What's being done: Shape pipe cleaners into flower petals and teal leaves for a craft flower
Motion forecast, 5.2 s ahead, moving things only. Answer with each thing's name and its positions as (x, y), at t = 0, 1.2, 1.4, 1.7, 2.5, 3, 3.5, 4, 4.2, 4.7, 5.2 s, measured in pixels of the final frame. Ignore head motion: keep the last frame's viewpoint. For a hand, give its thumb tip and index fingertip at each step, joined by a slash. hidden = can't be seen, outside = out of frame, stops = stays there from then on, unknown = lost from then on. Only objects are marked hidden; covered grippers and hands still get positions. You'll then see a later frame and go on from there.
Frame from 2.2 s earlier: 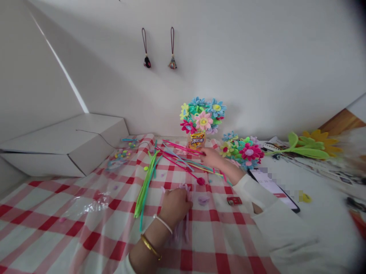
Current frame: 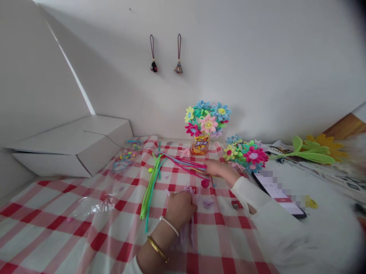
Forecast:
bunch of pink, blue, yellow and teal pipe cleaners: (192, 164) (191, 165) (193, 163) (190, 175) (204, 220) (205, 217) (207, 218) (208, 219) (208, 220) (209, 221) (213, 223)
left hand: (192, 205)/(190, 205) (192, 204)/(191, 205) (193, 201)/(190, 203) (191, 174)/(197, 174) (218, 212)/(227, 215) (218, 208)/(222, 210) (219, 208)/(223, 207) (221, 213)/(221, 210) (220, 211)/(221, 208) (217, 215)/(221, 215) (226, 214)/(227, 211)
right hand: (204, 172)/(200, 166) (187, 168)/(188, 165) (192, 166)/(190, 163) (200, 178)/(193, 174) (227, 183)/(226, 190) (226, 189)/(226, 191) (224, 188)/(226, 196) (228, 185)/(230, 191) (231, 182)/(228, 191) (227, 184)/(231, 195) (225, 188)/(228, 196)

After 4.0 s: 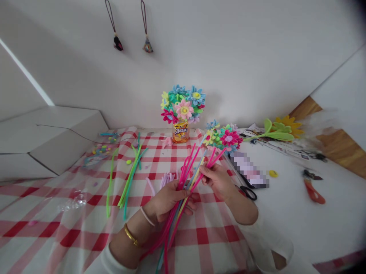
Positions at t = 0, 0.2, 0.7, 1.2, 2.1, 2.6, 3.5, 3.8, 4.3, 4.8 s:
bunch of pink, blue, yellow and teal pipe cleaners: (182, 199) (181, 200) (184, 201) (185, 202) (191, 198) (203, 206) (194, 205) (210, 206) (278, 207) (192, 219)
left hand: (193, 192)/(195, 190) (193, 190)/(195, 188) (192, 195)/(196, 194) (197, 193)/(200, 190) (192, 183)/(192, 184) (190, 182)/(190, 181) (196, 191)/(195, 190) (200, 201)/(199, 203) (182, 177)/(186, 176) (182, 174)/(185, 168)
right hand: (200, 167)/(203, 172) (203, 164)/(201, 172) (200, 166)/(203, 176) (197, 169)/(200, 177) (224, 153)/(221, 160) (202, 167)/(205, 172) (202, 166)/(203, 172) (216, 157)/(214, 162) (240, 150)/(240, 157) (181, 190)/(181, 191)

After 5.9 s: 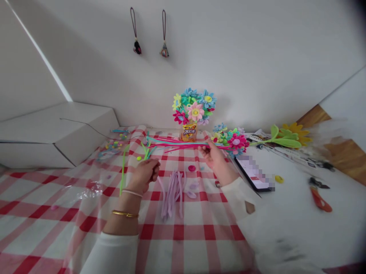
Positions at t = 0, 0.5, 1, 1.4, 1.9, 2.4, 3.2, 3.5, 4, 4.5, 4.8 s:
short lilac pipe cleaner: hidden hidden hidden (204, 183) (208, 197) (202, 184) (199, 183) (200, 185) (199, 187) stops
left hand: (161, 160)/(159, 167) (171, 175)/(163, 185) (177, 182)/(169, 190) (178, 188)/(173, 178) (191, 180)/(196, 175) (200, 186)/(203, 189) (201, 186)/(201, 189) (201, 188)/(202, 192) (201, 189)/(204, 193) (202, 186)/(203, 190) (202, 186)/(202, 190)
right hand: (206, 139)/(208, 143) (194, 164)/(195, 166) (184, 187)/(186, 188) (205, 178)/(207, 181) (202, 191)/(200, 189) (205, 175)/(205, 172) (206, 174)/(206, 172) (206, 179)/(201, 175) (206, 180)/(202, 178) (206, 180)/(201, 179) (205, 184)/(202, 174)

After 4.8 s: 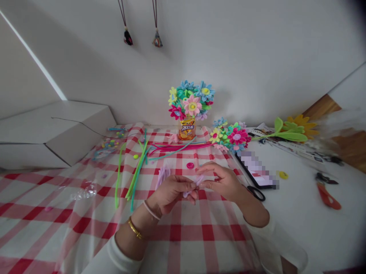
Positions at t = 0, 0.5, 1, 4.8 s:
right hand: (202, 183)/(199, 172) (200, 183)/(194, 169) (202, 182)/(196, 182) unknown

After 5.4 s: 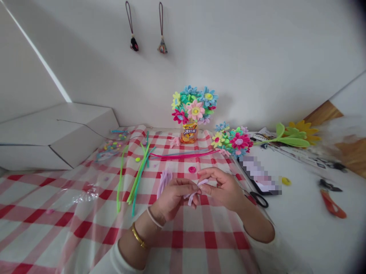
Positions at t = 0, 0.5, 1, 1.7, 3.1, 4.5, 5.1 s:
short lilac pipe cleaner: (196, 189) (195, 193) (196, 183) (197, 177) (194, 174) (193, 182) (196, 185)
left hand: (198, 187)/(201, 193) (199, 193)/(200, 201) (193, 185)/(195, 189) (196, 185)/(201, 185) (196, 179)/(195, 178) (193, 177)/(194, 180) (198, 185)/(198, 183)
right hand: (203, 185)/(199, 174) (202, 190)/(194, 181) (201, 184)/(197, 180) (200, 180)/(208, 171) (199, 179)/(206, 172) (198, 182)/(201, 175) (200, 189)/(202, 180)

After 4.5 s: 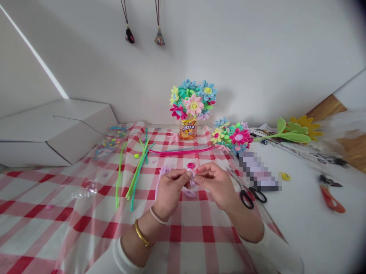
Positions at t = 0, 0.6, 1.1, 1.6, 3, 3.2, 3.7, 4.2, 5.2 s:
short lilac pipe cleaner: (192, 178) (194, 181) (192, 182) (193, 180) (194, 182) (194, 182) (193, 186) (196, 182) (195, 181)
left hand: (191, 173)/(193, 176) (196, 180)/(196, 178) (192, 177)/(191, 184) (196, 178)/(194, 183) (195, 181)/(195, 183) (194, 181)/(195, 184) (194, 185)/(192, 189) (197, 186)/(198, 189) (196, 182)/(197, 187)
right hand: (196, 178)/(199, 171) (198, 185)/(200, 176) (198, 184)/(194, 172) (199, 179)/(194, 168) (198, 181)/(191, 174) (198, 182)/(190, 173) (195, 186)/(194, 188) (200, 184)/(206, 194) (199, 180)/(204, 189)

